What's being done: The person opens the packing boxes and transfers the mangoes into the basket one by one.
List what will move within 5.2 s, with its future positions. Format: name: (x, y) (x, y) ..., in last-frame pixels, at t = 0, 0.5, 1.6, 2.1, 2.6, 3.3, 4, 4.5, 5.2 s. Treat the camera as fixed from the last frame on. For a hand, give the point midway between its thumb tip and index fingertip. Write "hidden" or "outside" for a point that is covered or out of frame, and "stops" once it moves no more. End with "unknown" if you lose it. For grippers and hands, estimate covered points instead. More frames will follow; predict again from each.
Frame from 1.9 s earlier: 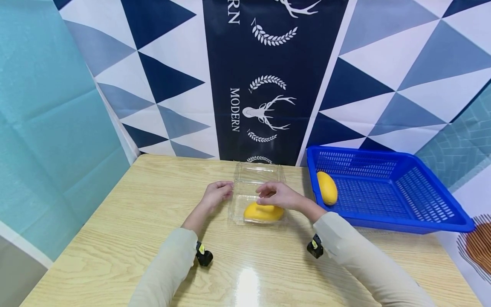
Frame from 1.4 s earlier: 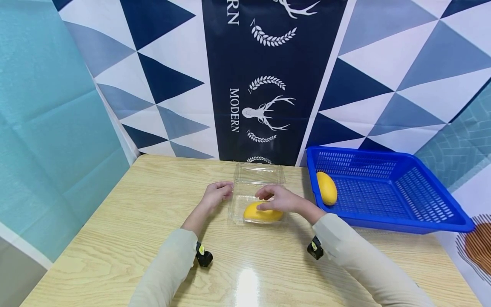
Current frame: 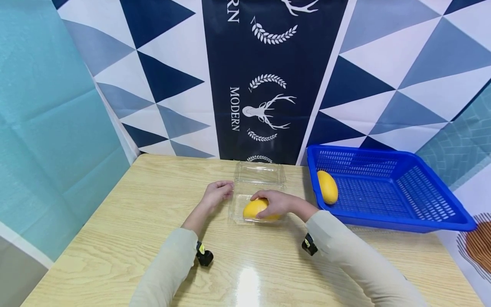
yellow mango: (262, 210) (262, 210) (260, 207) (261, 203) (264, 200) (267, 195) (271, 188) (274, 185) (284, 180)
right hand: (261, 209) (261, 209) (259, 206) (259, 200) (262, 194) (267, 189) (270, 182) (275, 178) (283, 172)

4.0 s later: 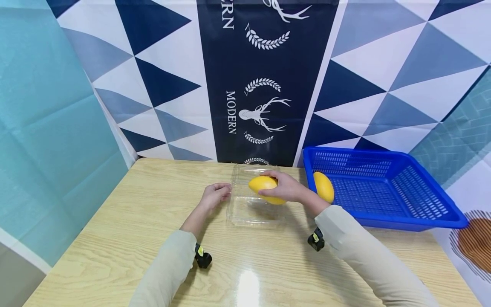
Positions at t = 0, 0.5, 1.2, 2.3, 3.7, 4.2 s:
yellow mango: (268, 189) (271, 186) (280, 181) (290, 178) (300, 174) (305, 174)
right hand: (267, 183) (271, 179) (279, 174) (291, 170) (302, 164) (306, 164)

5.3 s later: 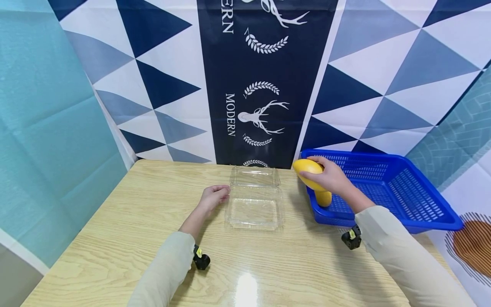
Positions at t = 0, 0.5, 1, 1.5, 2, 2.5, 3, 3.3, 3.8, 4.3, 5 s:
yellow mango: (311, 174) (315, 173) (319, 174) (323, 175) (328, 177) (334, 178) (338, 180) (341, 180) (345, 181) (350, 182) (354, 183)
right hand: (313, 165) (318, 163) (322, 163) (325, 164) (331, 166) (336, 167) (342, 168) (344, 169) (348, 170) (354, 171) (358, 172)

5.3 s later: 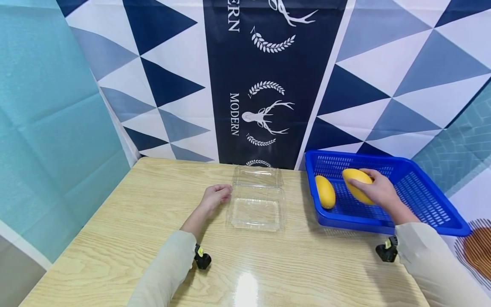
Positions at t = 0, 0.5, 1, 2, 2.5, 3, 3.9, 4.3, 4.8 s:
yellow mango: (360, 186) (361, 187) (364, 189) (366, 190) (365, 191) (365, 192) (364, 194) (365, 196) (364, 198)
right hand: (364, 175) (366, 176) (369, 177) (371, 179) (369, 180) (370, 181) (369, 182) (370, 184) (369, 186)

